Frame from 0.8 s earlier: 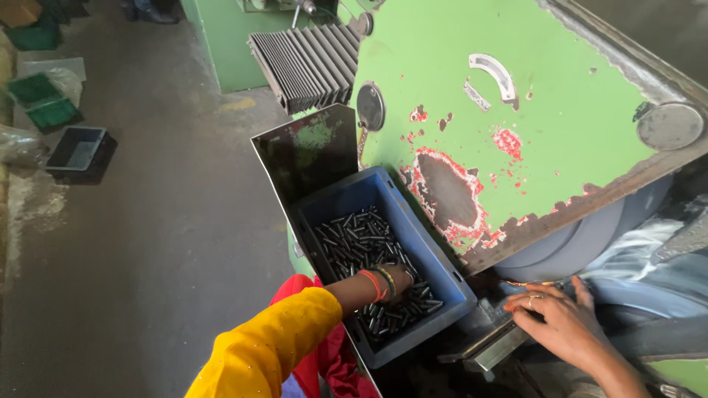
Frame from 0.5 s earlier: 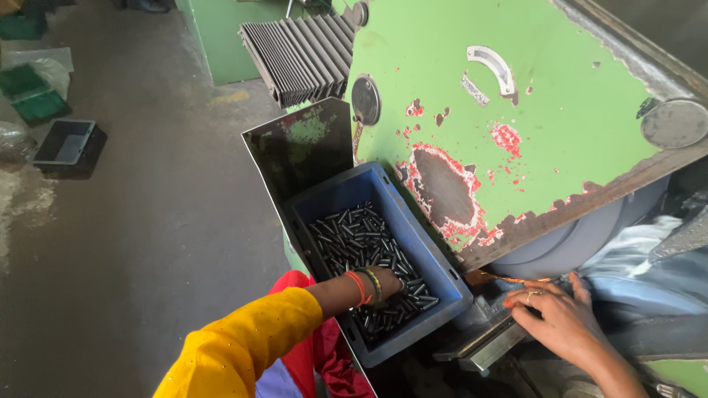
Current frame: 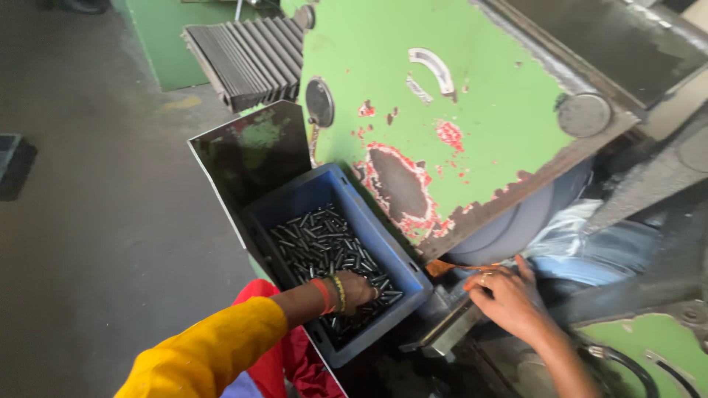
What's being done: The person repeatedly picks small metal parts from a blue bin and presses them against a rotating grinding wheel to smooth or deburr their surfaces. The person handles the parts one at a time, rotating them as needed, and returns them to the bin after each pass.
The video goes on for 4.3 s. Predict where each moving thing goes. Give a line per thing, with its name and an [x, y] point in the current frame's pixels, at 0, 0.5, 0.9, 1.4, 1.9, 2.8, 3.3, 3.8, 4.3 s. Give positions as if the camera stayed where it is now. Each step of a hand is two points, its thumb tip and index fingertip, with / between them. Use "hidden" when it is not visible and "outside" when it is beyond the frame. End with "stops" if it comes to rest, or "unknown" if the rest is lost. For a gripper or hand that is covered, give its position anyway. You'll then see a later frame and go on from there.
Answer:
left hand: [354, 306]/[365, 296] [460, 307]/[466, 296] [373, 288]/[371, 283] [361, 287]/[359, 286] [445, 317]/[448, 308] [338, 304]/[349, 290] [411, 301]/[419, 286] [447, 292]/[462, 281] [324, 305]/[338, 292]
right hand: [475, 291]/[469, 289] [464, 298]/[463, 295] [464, 299]/[458, 293] [469, 294]/[465, 292] [471, 292]/[462, 288] [465, 297]/[461, 294] [472, 293]/[465, 287] [465, 306]/[461, 293] [465, 299]/[460, 293]

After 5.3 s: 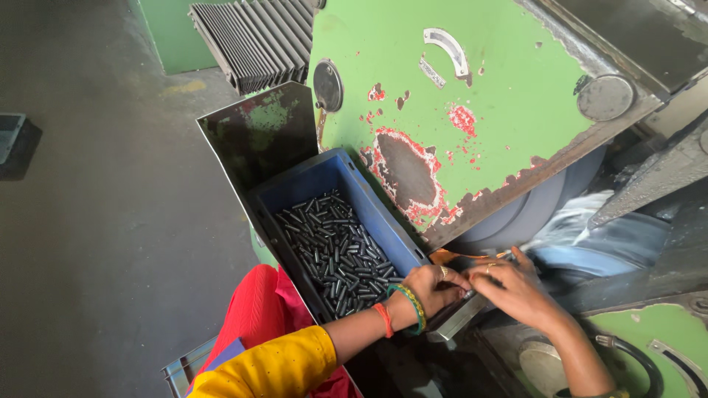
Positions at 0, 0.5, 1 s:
left hand: [457, 295]/[464, 285] [357, 257]/[370, 240] [330, 239]/[343, 218]
right hand: [473, 282]/[470, 280] [475, 282]/[467, 278] [493, 274]/[479, 271]

